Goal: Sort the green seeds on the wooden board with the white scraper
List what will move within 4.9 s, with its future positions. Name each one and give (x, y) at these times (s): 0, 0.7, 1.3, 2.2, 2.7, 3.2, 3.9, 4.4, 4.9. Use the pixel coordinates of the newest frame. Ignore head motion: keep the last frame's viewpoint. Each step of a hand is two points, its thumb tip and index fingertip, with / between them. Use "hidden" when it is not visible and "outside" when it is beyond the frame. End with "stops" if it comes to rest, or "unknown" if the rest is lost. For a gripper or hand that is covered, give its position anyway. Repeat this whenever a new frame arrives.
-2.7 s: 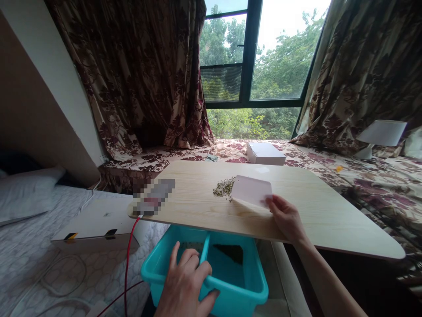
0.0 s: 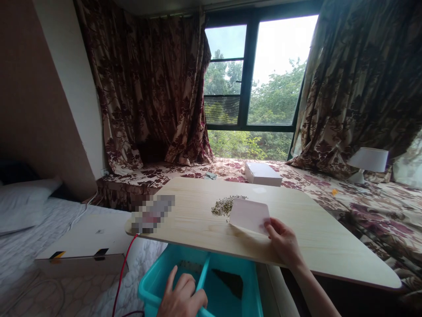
white plastic scraper: (249, 216) (248, 216) (248, 213) (246, 214) (240, 215) (251, 230) (255, 210) (253, 211) (250, 213)
teal two-compartment bin: (201, 286) (201, 286) (202, 286) (198, 289) (194, 289) (196, 288) (236, 296) (226, 296) (210, 296)
left hand: (200, 303)/(199, 308) (198, 302)/(200, 307) (198, 304)/(198, 308) (190, 316)/(197, 305) (187, 314)/(192, 303) (193, 311)/(197, 299) (231, 310)/(228, 315) (227, 316)/(225, 315) (211, 316)/(210, 308)
right hand: (265, 222)/(261, 220) (264, 223)/(260, 221) (262, 220)/(259, 219) (261, 220)/(257, 218) (254, 221)/(251, 222) (270, 237)/(267, 235) (268, 218)/(265, 216) (268, 219)/(265, 217) (265, 219)/(261, 219)

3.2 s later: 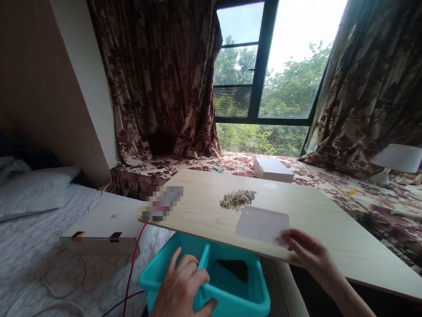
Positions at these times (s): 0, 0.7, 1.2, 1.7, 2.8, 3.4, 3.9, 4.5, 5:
white plastic scraper: (262, 225) (267, 205) (265, 207) (261, 208) (261, 208) (257, 214) (257, 223) (260, 207) (258, 208)
teal two-compartment bin: (205, 276) (244, 288) (235, 288) (219, 286) (211, 283) (207, 281) stops
left hand: (202, 297)/(206, 287) (240, 301)/(237, 306) (236, 306)/(234, 305) (220, 305)/(219, 297) (210, 300)/(214, 292) (207, 295)/(211, 288) (206, 295)/(210, 289) (206, 299)/(210, 290) (205, 301)/(209, 291)
right hand: (284, 234)/(280, 232) (281, 214)/(277, 213) (281, 215)/(277, 213) (278, 216)/(273, 215) (278, 217)/(274, 216) (274, 220)/(270, 220) (276, 230)/(271, 229) (276, 216)/(272, 213) (274, 217)/(270, 215)

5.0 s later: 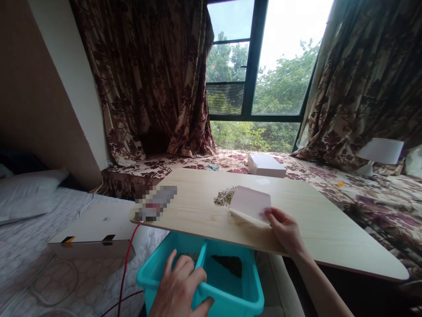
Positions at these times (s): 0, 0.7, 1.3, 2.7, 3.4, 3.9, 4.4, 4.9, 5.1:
white plastic scraper: (251, 203) (250, 206) (248, 210) (255, 202) (252, 204) (250, 210) (254, 205) (243, 206) (229, 216)
teal two-compartment bin: (201, 276) (200, 277) (196, 276) (203, 279) (202, 279) (198, 278) (200, 278) (225, 282) (224, 282)
left hand: (199, 297)/(203, 287) (200, 296)/(203, 288) (197, 290)/(200, 284) (201, 300)/(205, 290) (202, 299)/(205, 291) (199, 290)/(201, 286) (201, 295)/(204, 288) (236, 311)/(225, 291) (236, 309)/(224, 290)
right hand: (265, 211)/(261, 210) (266, 213)/(263, 211) (264, 215)/(260, 214) (270, 208)/(267, 205) (268, 210)/(263, 207) (267, 213)/(264, 211) (270, 211)/(266, 209) (257, 213)/(254, 214) (244, 224)/(241, 226)

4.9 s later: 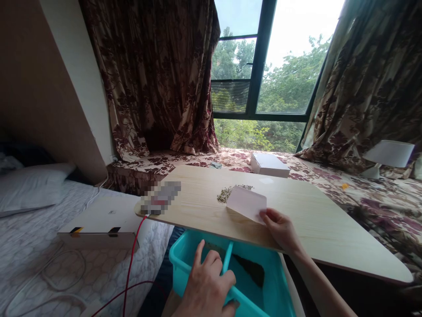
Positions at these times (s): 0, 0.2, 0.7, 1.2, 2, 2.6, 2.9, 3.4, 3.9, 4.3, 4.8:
white plastic scraper: (247, 204) (233, 213) (263, 196) (259, 198) (256, 199) stops
teal two-compartment bin: (228, 276) (227, 277) (221, 277) (215, 275) (213, 275) (212, 274) (212, 271) (212, 273) stops
left hand: (238, 304)/(228, 285) (239, 303)/(227, 284) (226, 303)/(221, 290) (208, 299)/(211, 292) (207, 297)/(211, 291) (201, 299)/(209, 290) (202, 297)/(208, 288) (198, 299)/(207, 289) (198, 300)/(208, 289) stops
right hand: (261, 212)/(257, 212) (248, 221)/(244, 224) (275, 201)/(272, 202) (273, 202)/(269, 203) (271, 205)/(267, 205) (274, 205)/(270, 204) (273, 207)/(269, 206) (271, 206)/(268, 205) (275, 208)/(270, 206) (274, 207)/(269, 206) (271, 206)/(268, 206)

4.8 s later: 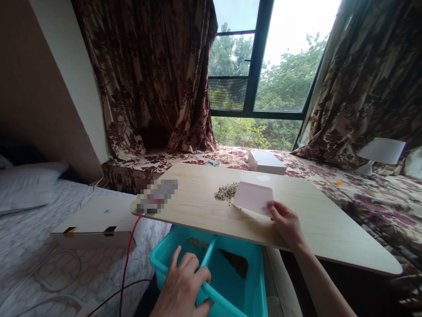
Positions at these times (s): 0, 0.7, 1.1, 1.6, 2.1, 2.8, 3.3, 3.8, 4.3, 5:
white plastic scraper: (253, 198) (256, 198) (263, 201) (261, 200) (258, 200) (249, 199) (256, 198) (248, 202) (232, 198) (258, 195)
teal two-compartment bin: (208, 271) (208, 272) (208, 271) (208, 271) (209, 271) (209, 272) (203, 269) (192, 267) (182, 265) (196, 265)
left hand: (196, 297)/(206, 288) (196, 298)/(205, 289) (196, 297)/(205, 289) (197, 297)/(205, 288) (196, 296)/(205, 288) (197, 295)/(205, 289) (196, 286)/(202, 281) (192, 276)/(195, 272) (185, 270)/(186, 267) (194, 282)/(198, 274)
right hand: (268, 203)/(264, 202) (272, 203)/(268, 202) (280, 206)/(274, 206) (278, 204)/(274, 204) (275, 203)/(270, 204) (263, 204)/(261, 203) (272, 205)/(269, 203) (262, 212)/(259, 211) (246, 203)/(244, 204) (269, 201)/(267, 201)

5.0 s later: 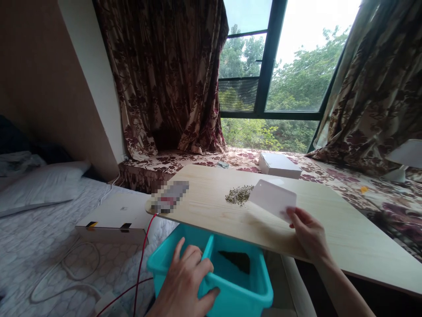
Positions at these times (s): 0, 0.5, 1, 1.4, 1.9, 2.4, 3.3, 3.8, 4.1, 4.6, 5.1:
white plastic scraper: (273, 200) (265, 200) (262, 201) (261, 202) (260, 203) (258, 202) (256, 203) (251, 205) (253, 217) (260, 212) (273, 202)
teal two-compartment bin: (210, 269) (227, 278) (225, 277) (224, 277) (223, 277) (220, 275) (213, 272) (209, 270) (208, 270) (212, 272) (226, 278)
left hand: (208, 286)/(211, 278) (226, 303)/(224, 293) (224, 302)/(223, 292) (219, 300)/(221, 291) (217, 299)/(221, 292) (210, 298)/(218, 290) (207, 289)/(212, 284) (205, 284)/(210, 281) (203, 283)/(209, 279) (206, 288)/(212, 284) (225, 299)/(225, 288)
right hand: (286, 207)/(283, 207) (280, 207)/(275, 207) (278, 206)/(273, 207) (277, 208)/(274, 208) (277, 209)/(272, 209) (274, 208)/(270, 208) (272, 208)/(269, 208) (267, 210)/(263, 211) (270, 219)/(268, 221) (280, 218)/(276, 219) (289, 210)/(286, 208)

